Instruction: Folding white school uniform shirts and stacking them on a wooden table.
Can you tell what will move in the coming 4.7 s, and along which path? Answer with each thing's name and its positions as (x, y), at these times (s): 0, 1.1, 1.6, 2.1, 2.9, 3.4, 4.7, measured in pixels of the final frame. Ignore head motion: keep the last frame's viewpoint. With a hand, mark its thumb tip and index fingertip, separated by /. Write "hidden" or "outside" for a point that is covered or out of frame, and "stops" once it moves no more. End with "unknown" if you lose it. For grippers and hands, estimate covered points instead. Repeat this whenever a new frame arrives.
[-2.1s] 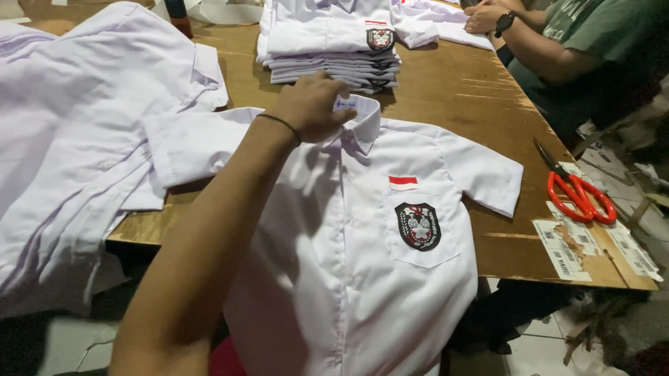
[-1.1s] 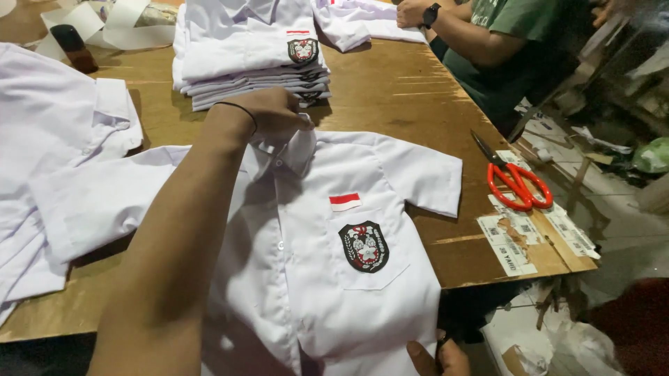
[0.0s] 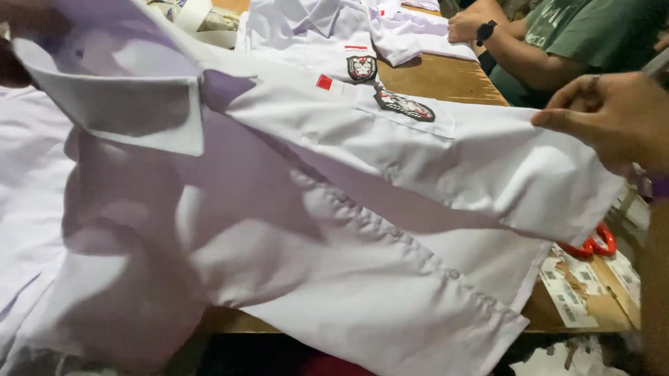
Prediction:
white short-sleeved uniform shirt with pocket badge: (340, 198) (325, 229) (328, 228) (323, 234) (332, 233) (338, 236) (347, 227)
left hand: (56, 45)/(48, 50) (108, 279)/(69, 305) (115, 307)/(33, 307) (145, 356)/(80, 317) unknown
right hand: (529, 118)/(554, 118) (483, 263)/(485, 264) (493, 245)/(493, 234) (506, 297)/(514, 258) (577, 302)/(591, 286) (534, 260)/(530, 250) (485, 187)/(484, 186)

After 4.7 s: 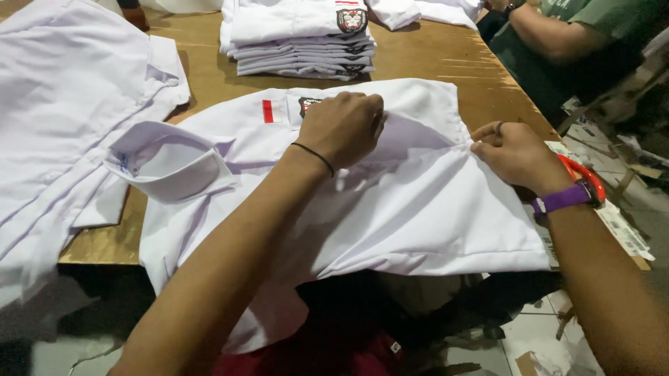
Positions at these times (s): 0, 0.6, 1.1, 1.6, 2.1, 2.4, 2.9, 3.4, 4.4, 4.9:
white short-sleeved uniform shirt with pocket badge: (334, 188) (322, 183) (323, 181) (324, 180) (323, 167) (320, 171) (316, 164) (320, 170) (316, 177) (314, 176)
left hand: (381, 119)/(371, 123) (252, 152)/(232, 114) (230, 145)/(220, 131) (221, 141)/(222, 145) (201, 126)/(202, 140) (204, 140)/(204, 146) (193, 125)/(178, 109) (222, 166)/(198, 141) (154, 309)/(136, 212) (154, 302)/(149, 216)
right hand: (473, 145)/(473, 146) (444, 143)/(470, 137) (487, 120)/(470, 127) (475, 146)/(463, 126) (481, 131)/(484, 115) (468, 141)/(466, 129) (483, 128)/(476, 100) (475, 136)/(461, 121) (447, 166)/(451, 168) (566, 151)/(569, 154)

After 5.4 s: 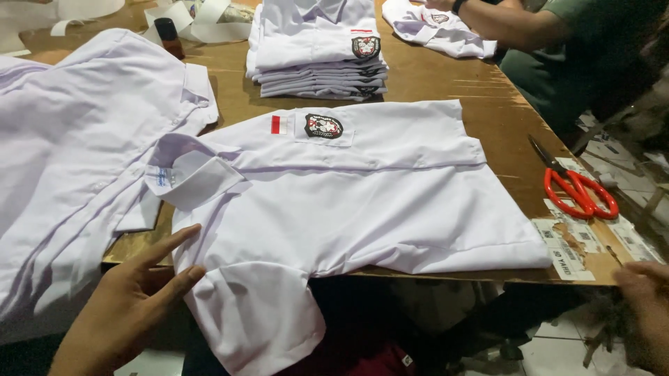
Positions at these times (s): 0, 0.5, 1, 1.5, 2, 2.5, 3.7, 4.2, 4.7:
white short-sleeved uniform shirt with pocket badge: (332, 188) (334, 189) (338, 193) (337, 195) (336, 194) (336, 192) (337, 215) (379, 302) (375, 284)
left hand: (198, 275)/(203, 230) (176, 250)/(190, 230) (174, 271)/(195, 262) (160, 256)/(142, 229) (239, 157)/(212, 126) (234, 153)/(240, 155) (242, 172)/(222, 157) (218, 86)/(218, 82) (192, 90)/(192, 96)
right hand: (598, 270)/(605, 262) (554, 247)/(560, 252) (560, 261)/(575, 257) (554, 254)/(561, 252) (470, 164)/(500, 187) (475, 145)/(486, 154) (476, 155)/(495, 136) (563, 228)/(577, 223) (578, 204)/(598, 224)

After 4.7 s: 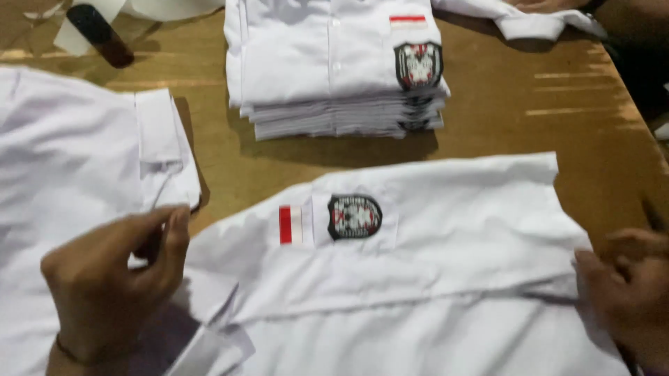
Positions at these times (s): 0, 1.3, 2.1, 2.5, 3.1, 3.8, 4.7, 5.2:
white short-sleeved uniform shirt with pocket badge: (376, 303) (332, 270) stops
left hand: (179, 211)/(180, 218) (271, 254)/(269, 251) (259, 245)/(260, 254) (261, 241)/(266, 246) (263, 241)/(261, 246) (260, 244)/(264, 247) (268, 247)/(267, 243) (268, 246)/(266, 245)
right hand: (581, 254)/(601, 277) (348, 239)/(353, 229) (281, 247)/(306, 249) (277, 253)/(288, 254) (265, 257)/(271, 244) (271, 250)/(283, 248) (275, 248)/(284, 246) (275, 249)/(276, 238)

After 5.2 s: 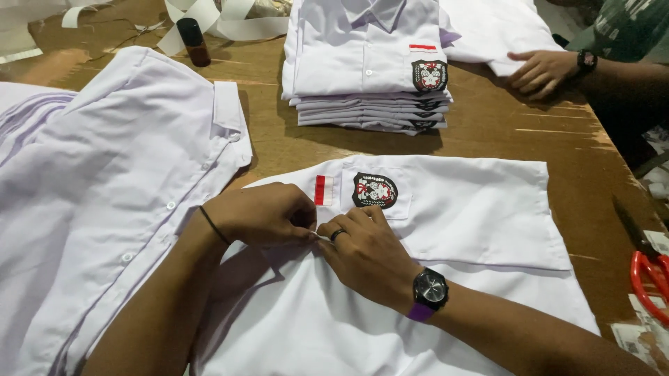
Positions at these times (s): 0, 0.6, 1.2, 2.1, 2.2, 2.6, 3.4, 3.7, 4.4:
left hand: (313, 238)/(310, 237) (312, 238)/(314, 238) (314, 240)/(319, 239) (310, 234)/(313, 233) (312, 235)/(314, 233) (310, 237)/(316, 236) (314, 241)/(313, 232) (316, 237)/(314, 236) (306, 259)/(301, 252)
right hand: (318, 242)/(320, 231) (316, 244)/(321, 233) (319, 244)/(324, 239) (319, 244)/(321, 238) (320, 244)/(323, 239) (320, 245)/(326, 242) (325, 242)/(325, 237) (324, 235)/(322, 235) (362, 250)/(363, 247)

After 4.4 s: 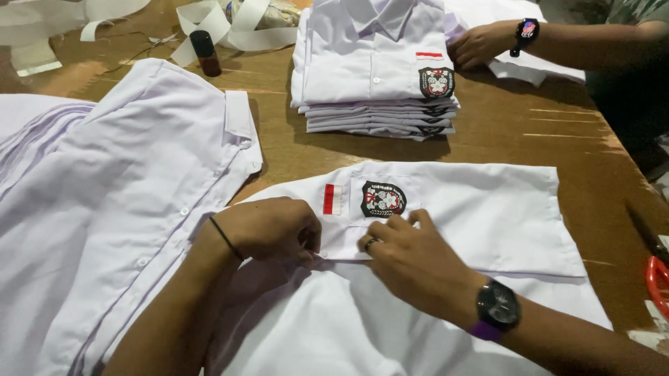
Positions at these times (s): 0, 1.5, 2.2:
left hand: (314, 266)/(309, 258) (379, 244)/(374, 249) (382, 242)/(377, 249)
right hand: (369, 256)/(370, 254) (382, 263)/(386, 257) (382, 266)/(382, 263)

